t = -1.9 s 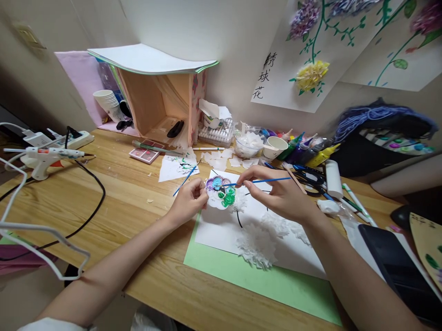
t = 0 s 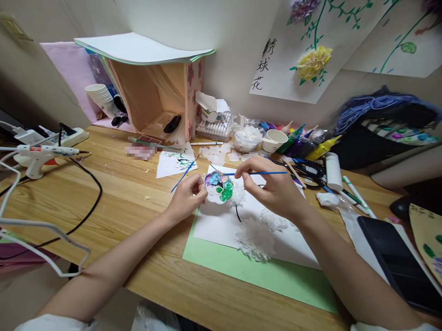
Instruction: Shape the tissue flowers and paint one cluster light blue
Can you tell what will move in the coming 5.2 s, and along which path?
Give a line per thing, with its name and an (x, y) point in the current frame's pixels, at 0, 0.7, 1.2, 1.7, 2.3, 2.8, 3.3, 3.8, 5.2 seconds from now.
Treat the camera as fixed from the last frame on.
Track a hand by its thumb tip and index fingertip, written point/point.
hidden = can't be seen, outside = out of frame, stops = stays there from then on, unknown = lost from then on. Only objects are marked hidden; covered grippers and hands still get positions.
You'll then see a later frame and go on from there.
small flower-shaped paint palette: (219, 188) (218, 187) (217, 185) (216, 184) (218, 186) (216, 184) (206, 171) (218, 182) (203, 171)
blue paintbrush: (253, 174) (256, 169) (258, 158) (258, 166) (261, 169) (286, 166) (306, 151) (223, 142) (261, 166)
left hand: (205, 189)/(202, 192) (204, 188)/(200, 190) (205, 186)/(200, 188) (205, 183)/(199, 188) (206, 184)/(200, 189) (204, 183)/(197, 188) (197, 175)/(193, 181) (202, 184)/(197, 193) (193, 172)/(189, 179)
right hand: (243, 177)/(237, 180) (245, 172)/(240, 175) (252, 155)/(243, 162) (253, 165)/(243, 168) (254, 171)/(245, 171) (273, 164)/(261, 162) (295, 150)/(281, 148) (232, 143)/(224, 143) (260, 162)/(255, 168)

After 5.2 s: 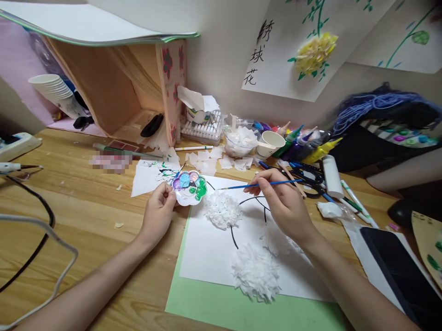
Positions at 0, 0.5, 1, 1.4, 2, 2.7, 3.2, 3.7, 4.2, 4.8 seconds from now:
small flower-shaped paint palette: (189, 188) (190, 189) (191, 189) (191, 189) (191, 190) (191, 189) (190, 190) (169, 187) (151, 184) (150, 185)
blue paintbrush: (261, 185) (253, 187) (254, 187) (255, 187) (254, 189) (256, 187) (343, 190) (397, 235) (411, 256) outside
right hand: (260, 180)/(253, 186) (254, 183)/(247, 189) (254, 183)/(248, 186) (254, 183)/(248, 186) (254, 185)/(248, 187) (257, 185)/(249, 188) (340, 200)/(312, 190) (381, 254)/(357, 237) (403, 268)/(368, 250) outside/(412, 256)

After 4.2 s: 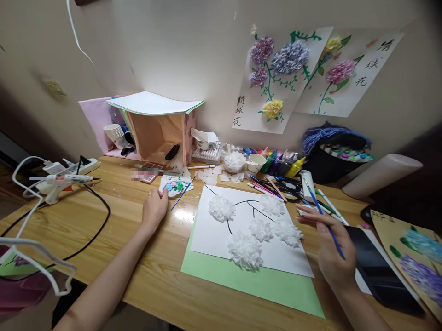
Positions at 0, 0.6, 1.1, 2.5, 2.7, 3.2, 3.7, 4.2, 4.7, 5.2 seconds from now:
small flower-shaped paint palette: (173, 188) (174, 188) (174, 188) (174, 188) (174, 188) (174, 188) (176, 188) (174, 186) (179, 182) (203, 201)
blue paintbrush: (323, 216) (345, 214) (350, 214) (302, 143) (276, 127) (263, 142) (274, 139) (284, 139) (262, 146) (232, 170)
white sheet with tissue flowers: (247, 228) (248, 225) (241, 228) (241, 208) stops
left hand: (165, 190)/(164, 197) (209, 187)/(206, 189) (204, 188)/(200, 194) (145, 184)/(145, 192) (152, 189)/(148, 199) (170, 191)/(163, 203) (172, 191)/(167, 196) (169, 189)/(167, 190) (173, 184)/(172, 186) (197, 199)/(198, 203)
right hand: (319, 223)/(306, 218) (341, 222)/(325, 217) (346, 222)/(328, 218) (327, 147)/(304, 143) (310, 134)/(286, 133) (274, 140)/(264, 142) (282, 137)/(269, 138) (287, 133)/(271, 133) (261, 144)/(251, 141) (223, 172)/(222, 181)

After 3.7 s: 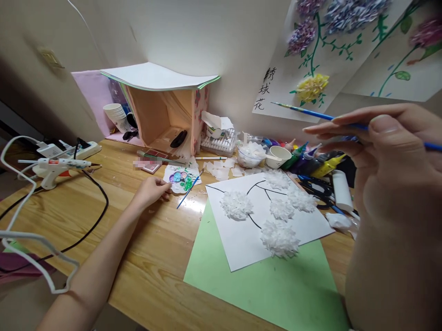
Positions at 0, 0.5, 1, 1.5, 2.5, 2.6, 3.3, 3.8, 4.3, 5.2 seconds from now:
small flower-shaped paint palette: (181, 182) (178, 180) (184, 175) (212, 201) (211, 198) (205, 193) (206, 195) stops
blue paintbrush: (349, 125) (375, 124) (323, 136) (260, 169) (259, 164) (261, 162) (240, 174) (244, 173) (243, 172) (235, 175)
left hand: (176, 184)/(171, 190) (172, 182)/(170, 183) (178, 177)/(176, 179) (205, 197)/(206, 202) (202, 193)/(203, 198) (198, 189)/(198, 194) (200, 190)/(200, 193) (201, 191)/(201, 194) stops
right hand: (367, 121)/(339, 122) (382, 113)/(349, 112) (321, 132)/(301, 127) (246, 171)/(242, 183) (255, 160)/(248, 172) (255, 158)/(249, 170) (239, 172)/(239, 183) (242, 170)/(241, 181) (242, 168)/(240, 180) (235, 173)/(232, 181)

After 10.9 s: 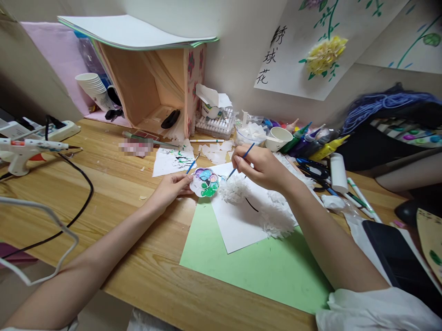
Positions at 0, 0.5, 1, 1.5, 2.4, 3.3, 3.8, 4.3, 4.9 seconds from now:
right hand: (236, 159)/(240, 170) (237, 158)/(241, 169) (240, 155)/(240, 166) (231, 160)/(228, 169) (233, 159)/(234, 170) (236, 156)/(235, 168) stops

